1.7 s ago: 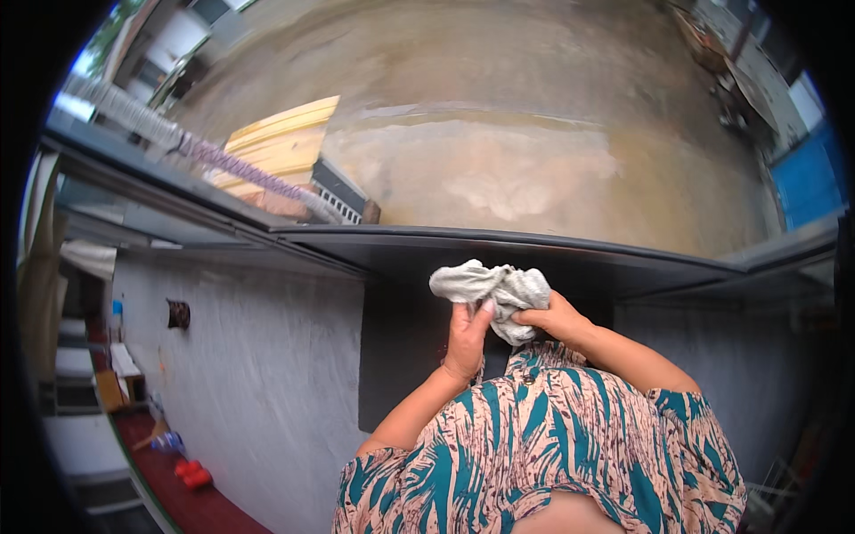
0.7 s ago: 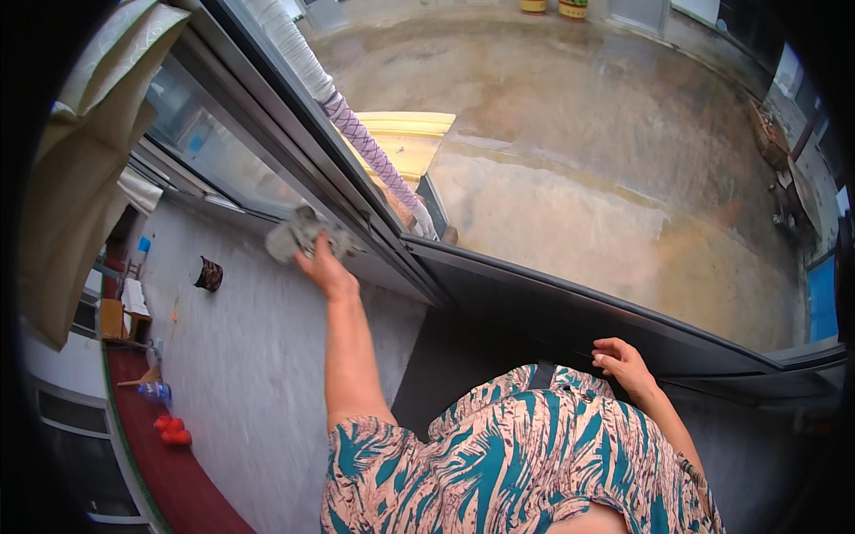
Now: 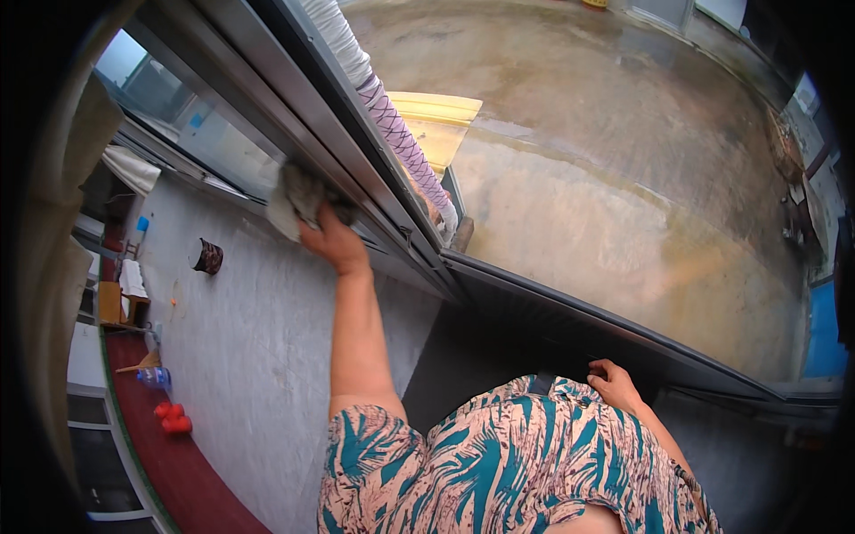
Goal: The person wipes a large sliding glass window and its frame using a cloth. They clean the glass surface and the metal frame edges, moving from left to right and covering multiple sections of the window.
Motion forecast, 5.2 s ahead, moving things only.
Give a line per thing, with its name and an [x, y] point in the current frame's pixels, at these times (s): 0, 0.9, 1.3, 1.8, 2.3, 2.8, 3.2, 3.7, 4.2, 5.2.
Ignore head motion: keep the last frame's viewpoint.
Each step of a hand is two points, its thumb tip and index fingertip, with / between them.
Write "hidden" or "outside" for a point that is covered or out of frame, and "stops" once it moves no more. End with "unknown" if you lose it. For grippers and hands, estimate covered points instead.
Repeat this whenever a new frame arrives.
crumpled off-white cleaning cloth: [305, 199] [279, 151] [199, 45] [311, 164] [275, 40] [417, 263] [310, 149] [449, 299] [444, 270] [402, 260]
left hand: [319, 195]/[296, 180] [287, 146]/[272, 142] [183, 22]/[157, 21] [330, 164]/[293, 150] [303, 53]/[265, 15] [417, 263]/[397, 247] [342, 167]/[298, 143] [440, 285]/[436, 277] [425, 249]/[428, 241] [406, 255]/[405, 245]
right hand: [589, 378]/[591, 365] [644, 325]/[641, 314] [647, 329]/[640, 321] [652, 325]/[645, 317] [645, 326]/[637, 317] [644, 325]/[637, 318] [638, 322]/[631, 312] [639, 323]/[632, 315] [639, 321]/[631, 315] [645, 325]/[638, 320]

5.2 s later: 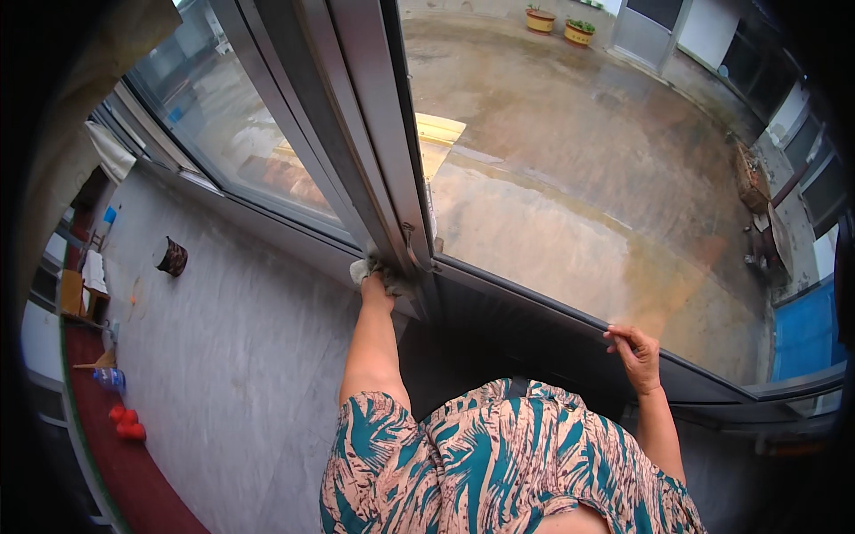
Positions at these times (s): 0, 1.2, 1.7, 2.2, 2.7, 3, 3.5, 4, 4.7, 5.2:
crumpled off-white cleaning cloth: [377, 272] [383, 280] [340, 199] outside [387, 274] [376, 273] [415, 264] [477, 260] [564, 371] [545, 347]
left hand: [381, 268]/[380, 258] [388, 271]/[382, 265] [362, 202]/[329, 183] outside [382, 262]/[366, 253] [395, 265]/[385, 255] [417, 252]/[408, 246] [497, 257]/[478, 259] [572, 370]/[571, 361] [514, 348]/[518, 331]
right hand: [617, 336]/[611, 331] [620, 338]/[614, 331] [617, 337]/[612, 331] [611, 333]/[607, 327] [618, 335]/[613, 328] [614, 335]/[609, 328] [574, 338]/[570, 326] [574, 420]/[576, 410] [554, 387]/[588, 358] [548, 349]/[549, 335]

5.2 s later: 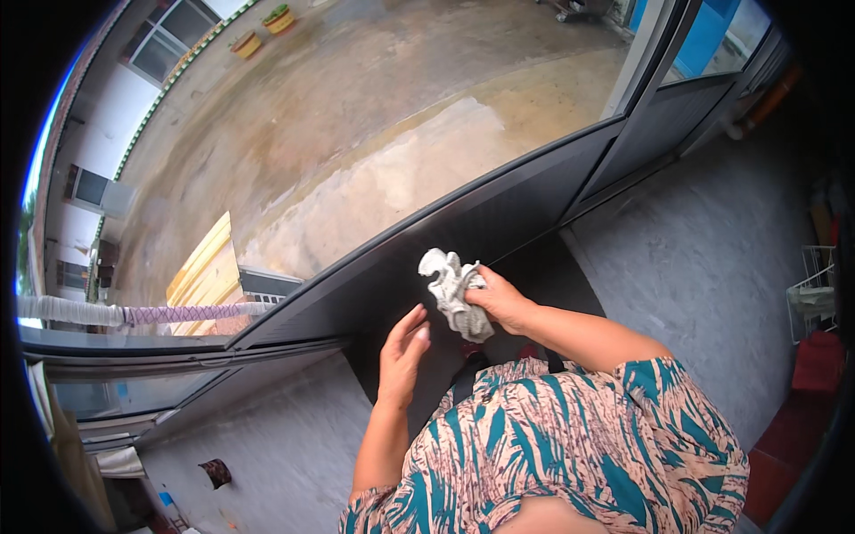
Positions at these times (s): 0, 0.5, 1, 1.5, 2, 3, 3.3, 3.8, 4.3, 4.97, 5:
crumpled off-white cleaning cloth: [456, 292] [385, 283] [511, 209] [528, 219] [500, 205] [434, 263] [483, 232] [607, 160] [452, 214] [437, 199] [425, 212]
left hand: [422, 332]/[417, 309] [372, 343]/[372, 331] [396, 282]/[402, 271] [373, 266]/[379, 257] [349, 274]/[356, 263] [384, 274]/[392, 268] [374, 273]/[382, 271] [416, 266]/[421, 262] [386, 256]/[393, 249] [367, 247]/[373, 241] [366, 246]/[373, 240]
right hand: [457, 294]/[451, 277] [389, 265]/[377, 268] [523, 195]/[511, 195] [541, 203]/[541, 202] [507, 197]/[518, 183] [433, 282]/[416, 273] [478, 257]/[469, 248] [590, 166]/[612, 155] [456, 225]/[450, 196] [434, 222]/[435, 182] [428, 227]/[422, 190]

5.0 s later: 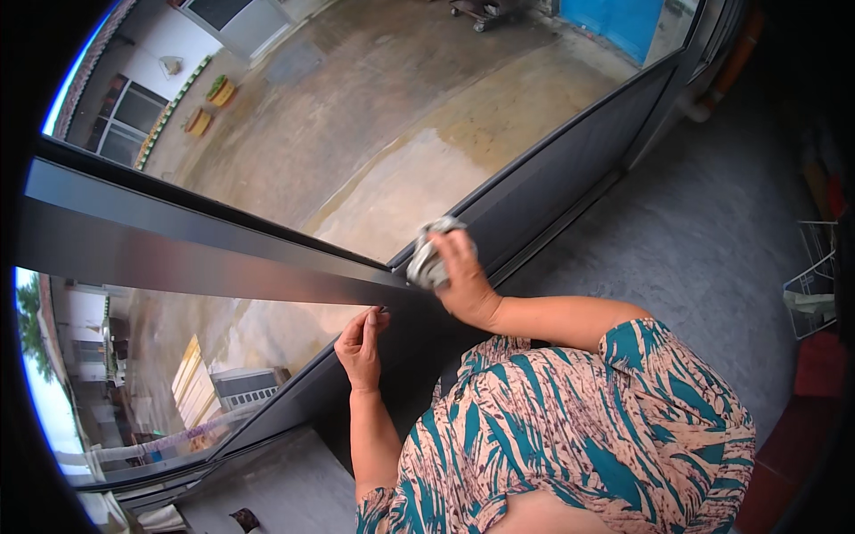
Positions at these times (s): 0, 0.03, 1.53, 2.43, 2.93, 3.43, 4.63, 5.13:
crumpled off-white cleaning cloth: [434, 252] [425, 268] [551, 159] [554, 172] [627, 161] [557, 223] [525, 231] [582, 188]
left hand: [371, 316]/[376, 308] [370, 315]/[376, 307] [365, 314]/[370, 309] [328, 360]/[333, 356] [321, 393]/[318, 392] [350, 364]/[348, 361] [331, 327]/[351, 325] [346, 322]/[366, 323]
right hand: [436, 276]/[429, 235] [431, 283]/[417, 246] [548, 171]/[561, 142] [553, 170]/[572, 155] [627, 155]/[636, 157] [544, 224]/[568, 217] [521, 220]/[536, 210] [582, 178]/[606, 171]

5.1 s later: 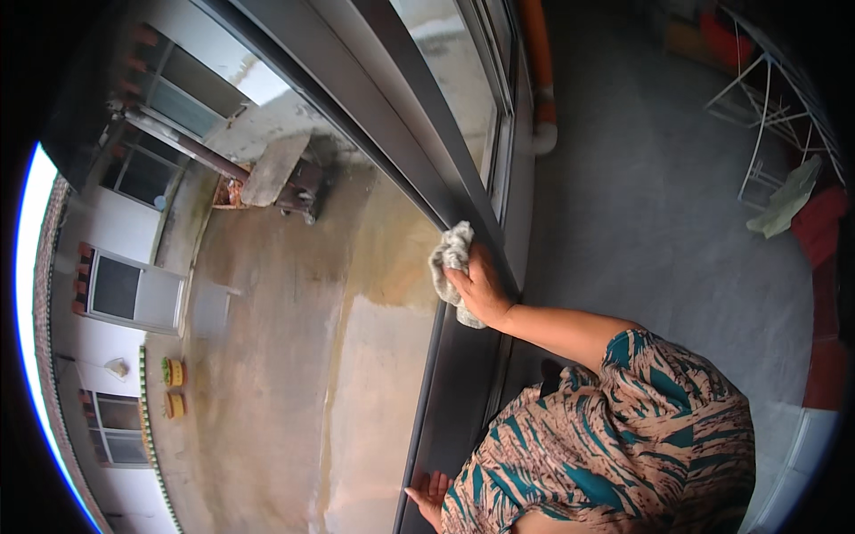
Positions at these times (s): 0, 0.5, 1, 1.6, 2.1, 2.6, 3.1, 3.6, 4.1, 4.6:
crumpled off-white cleaning cloth: [454, 268] [378, 97] [489, 230] [448, 160] [337, 69] [398, 148] outside outside [384, 153] hidden
left hand: [400, 487]/[417, 474] [418, 460]/[429, 450] [424, 446]/[431, 438] [438, 429]/[438, 420] [455, 281]/[437, 256] [434, 210]/[381, 191] [440, 185]/[378, 198] [437, 190]/[380, 203] [433, 190]/[379, 198] [445, 173]/[391, 175]
right hand: [447, 263]/[458, 238] [374, 130]/[384, 81] [483, 235]/[490, 213] [432, 165]/[428, 150] [360, 109]/[359, 36] [396, 162]/[378, 118] outside [352, 26]/outside [385, 149]/[353, 116] unknown

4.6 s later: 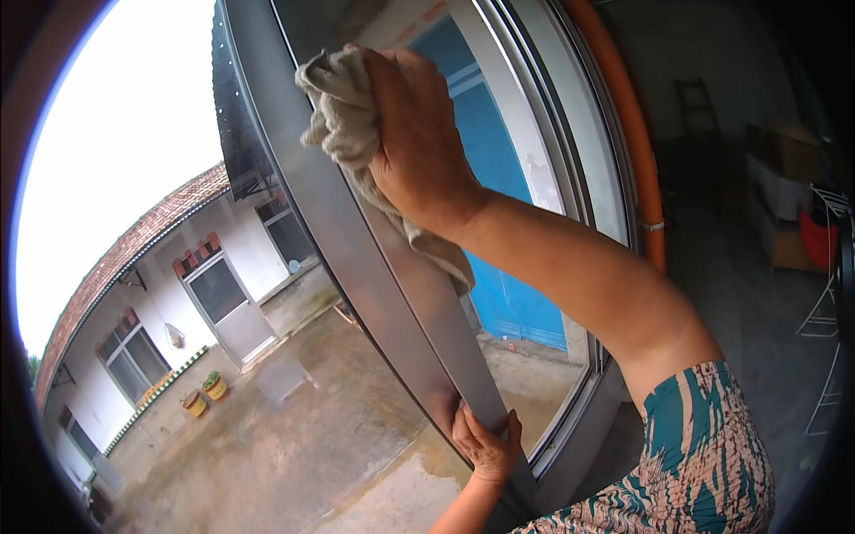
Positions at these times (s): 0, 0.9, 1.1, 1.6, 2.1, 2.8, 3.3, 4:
crumpled off-white cleaning cloth: [350, 120] [523, 493] [565, 490] [526, 531] [567, 481] [588, 414] [596, 404] [591, 293]
left hand: [511, 412]/[466, 404] [487, 416]/[471, 410] [487, 412]/[475, 407] [459, 441]/[449, 435] outside outside outside outside
right hand: [347, 139]/[359, 86] [528, 487]/[533, 477] [561, 481]/[573, 471] [525, 513]/[522, 515] [570, 464]/[567, 466] [588, 407]/[592, 391] [592, 405]/[594, 392] [564, 304]/[566, 291]

